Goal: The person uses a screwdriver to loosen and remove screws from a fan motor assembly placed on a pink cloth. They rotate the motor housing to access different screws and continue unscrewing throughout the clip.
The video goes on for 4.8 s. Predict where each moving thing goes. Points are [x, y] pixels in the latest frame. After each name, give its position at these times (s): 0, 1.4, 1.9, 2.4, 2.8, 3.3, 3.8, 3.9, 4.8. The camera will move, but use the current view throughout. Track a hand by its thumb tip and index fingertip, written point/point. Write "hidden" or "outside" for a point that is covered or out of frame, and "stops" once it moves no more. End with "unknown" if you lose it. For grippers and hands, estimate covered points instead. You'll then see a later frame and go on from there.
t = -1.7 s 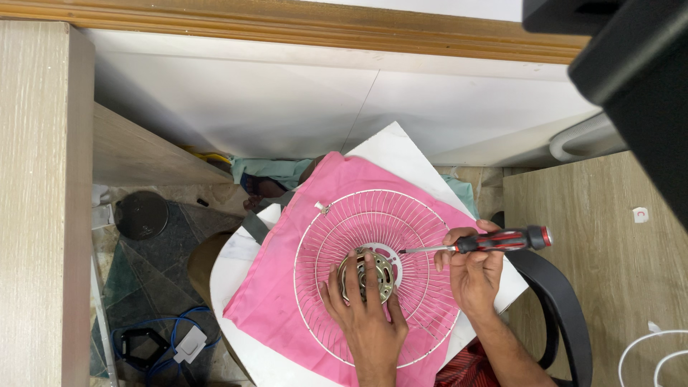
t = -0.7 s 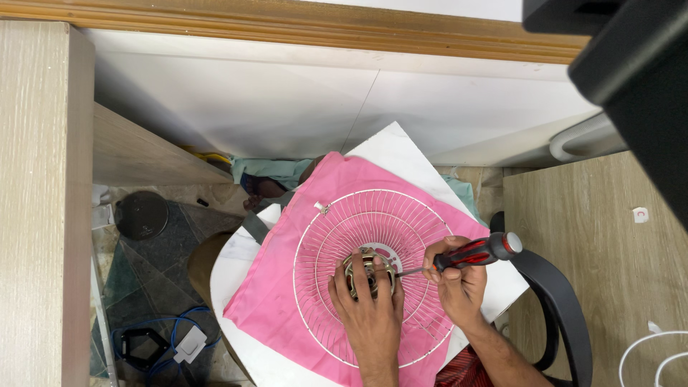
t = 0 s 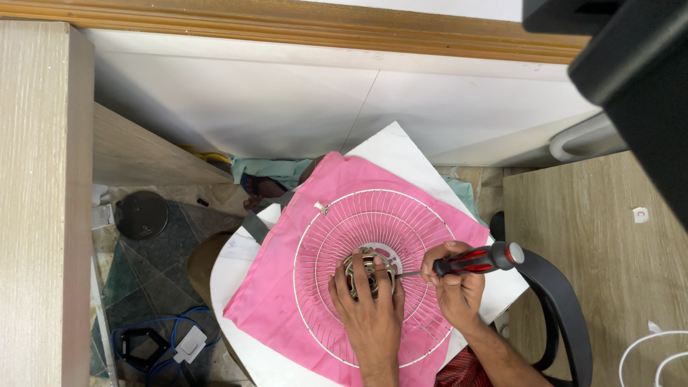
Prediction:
red and black screwdriver: [464, 262] [450, 253] [460, 243] [486, 259] [473, 259] [469, 256] [467, 241] [464, 243] [447, 238]
left hand: [397, 280]/[377, 259] [398, 279]/[378, 259] [399, 279]/[378, 257] [395, 290]/[371, 263] [390, 287]/[364, 257] [379, 284]/[368, 257] [387, 290]/[349, 265] [389, 289]/[351, 265] [371, 283]/[345, 261]
right hand: [454, 278]/[448, 243] [440, 277]/[436, 247] [447, 256]/[439, 226] [485, 273]/[471, 237] [463, 275]/[453, 244] [455, 272]/[446, 241] [453, 253]/[448, 226] [450, 256]/[450, 229] [433, 246]/[432, 224]

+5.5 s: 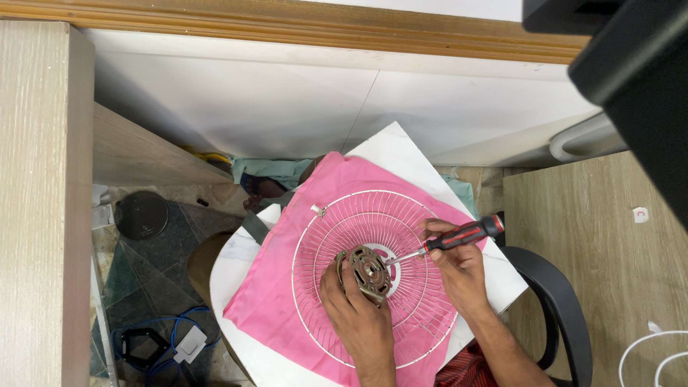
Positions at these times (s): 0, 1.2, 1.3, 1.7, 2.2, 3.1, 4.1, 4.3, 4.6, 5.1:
red and black screwdriver: [449, 240] [451, 242] [451, 245] [451, 242] [451, 242] [455, 237] [445, 239] [451, 238] [453, 243] [452, 254]
metal fan motor housing: [363, 274] [364, 275] [364, 274] [364, 274] [363, 276] [353, 279] [340, 279] [348, 283] stops
left hand: [375, 287]/[344, 262] [373, 286]/[344, 263] [370, 288]/[345, 262] [371, 289]/[346, 262] [374, 287]/[343, 262] [374, 280]/[321, 274] [365, 276]/[332, 276] [377, 278]/[320, 272] [375, 286]/[320, 270] [378, 292]/[330, 270]
right hand: [433, 255]/[432, 230] [433, 254]/[440, 226] [430, 256]/[438, 227] [423, 256]/[429, 231] [431, 256]/[438, 223] [459, 239]/[448, 229] [455, 237]/[436, 232] [469, 235]/[448, 229] [464, 242]/[450, 233] [456, 263]/[441, 248]

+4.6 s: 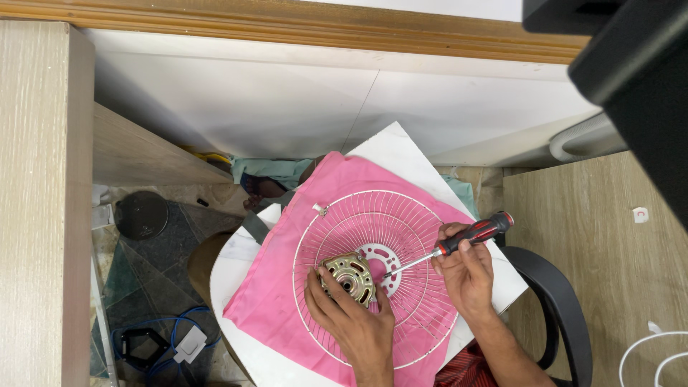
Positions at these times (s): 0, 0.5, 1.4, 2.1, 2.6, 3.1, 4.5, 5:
red and black screwdriver: [454, 243] [453, 254] [461, 254] [457, 247] [433, 239] [441, 232] stops
metal fan motor housing: [347, 282] [351, 280] [362, 275] [359, 275] [361, 267] stops
left hand: [376, 286]/[321, 270] [379, 292]/[330, 269] [390, 287]/[333, 264] [379, 288]/[334, 269] [382, 288]/[344, 260] [378, 287]/[340, 259] stops
right hand: [465, 242]/[451, 233] [456, 263]/[442, 248] [465, 265]/[450, 249] [454, 257]/[444, 239] [437, 239]/[431, 229] [447, 233]/[442, 222] [445, 232]/[442, 221] [441, 233]/[439, 223]

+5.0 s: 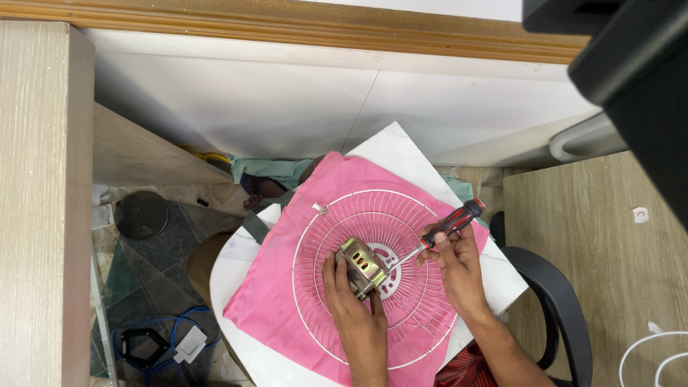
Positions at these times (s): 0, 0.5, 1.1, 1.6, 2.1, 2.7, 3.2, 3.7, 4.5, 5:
left hand: [375, 290]/[340, 259] [360, 288]/[342, 257] [365, 289]/[342, 259] [370, 293]/[338, 259] [369, 294]/[337, 259] [367, 295]/[338, 258] stops

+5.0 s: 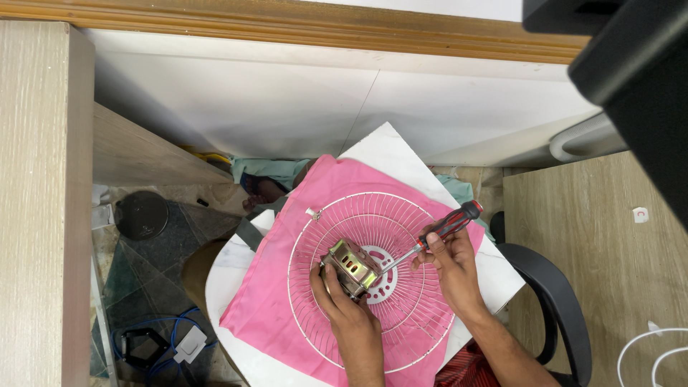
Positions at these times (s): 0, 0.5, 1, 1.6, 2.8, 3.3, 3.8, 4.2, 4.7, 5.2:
red and black screwdriver: [435, 233] [433, 232] [431, 234] [429, 231] [436, 235] [453, 237] [475, 236] [487, 242] [479, 240] [449, 233]
metal fan motor housing: [349, 269] [347, 267] [348, 268] [351, 268] [351, 267] [364, 263] [387, 258] [401, 252] [391, 256] [364, 265]
left hand: [361, 297]/[328, 264] [359, 295]/[325, 262] [359, 294]/[326, 262] [358, 297]/[328, 262] [362, 295]/[328, 261] [371, 298]/[343, 255] [384, 294]/[369, 245] [393, 294]/[385, 240] [387, 295]/[373, 244] [369, 298]/[344, 258]
right hand: [433, 236]/[431, 230] [428, 235]/[428, 227] [428, 236]/[428, 226] [427, 236]/[427, 220] [429, 241]/[426, 227] [446, 245]/[445, 228] [471, 251]/[473, 231] [488, 252]/[488, 230] [478, 250]/[476, 229] [446, 248]/[445, 221]

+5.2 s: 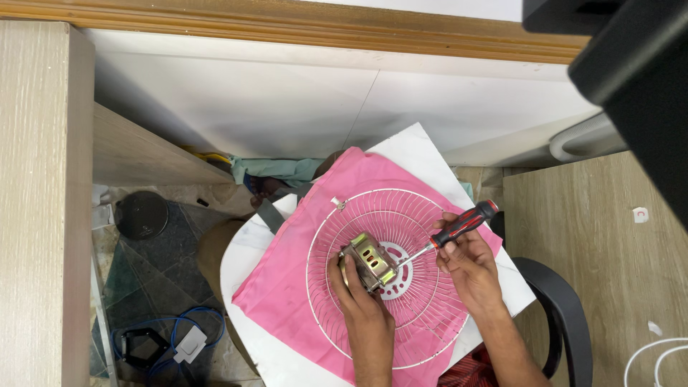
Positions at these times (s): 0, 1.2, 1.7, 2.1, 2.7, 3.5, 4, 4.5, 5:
red and black screwdriver: [451, 231] [466, 245] [491, 248] [496, 251] [478, 239] [440, 241] [438, 240] [452, 239] [475, 246]
metal fan motor housing: [367, 262] [374, 263] [403, 251] [407, 248] [390, 258] [352, 281] [354, 279] [364, 270] [383, 262]
left hand: [372, 295]/[347, 254] [377, 296]/[353, 254] [396, 290]/[387, 238] [399, 287]/[394, 234] [386, 295]/[371, 247] [364, 309]/[328, 277] [366, 309]/[332, 274] [373, 304]/[343, 263] [382, 299]/[364, 251]
right hand: [449, 246]/[448, 219] [455, 251]/[455, 234] [488, 255]/[485, 233] [490, 254]/[491, 231] [480, 253]/[474, 228] [434, 256]/[432, 233] [438, 252]/[432, 237] [447, 252]/[444, 232] [462, 249]/[468, 248]

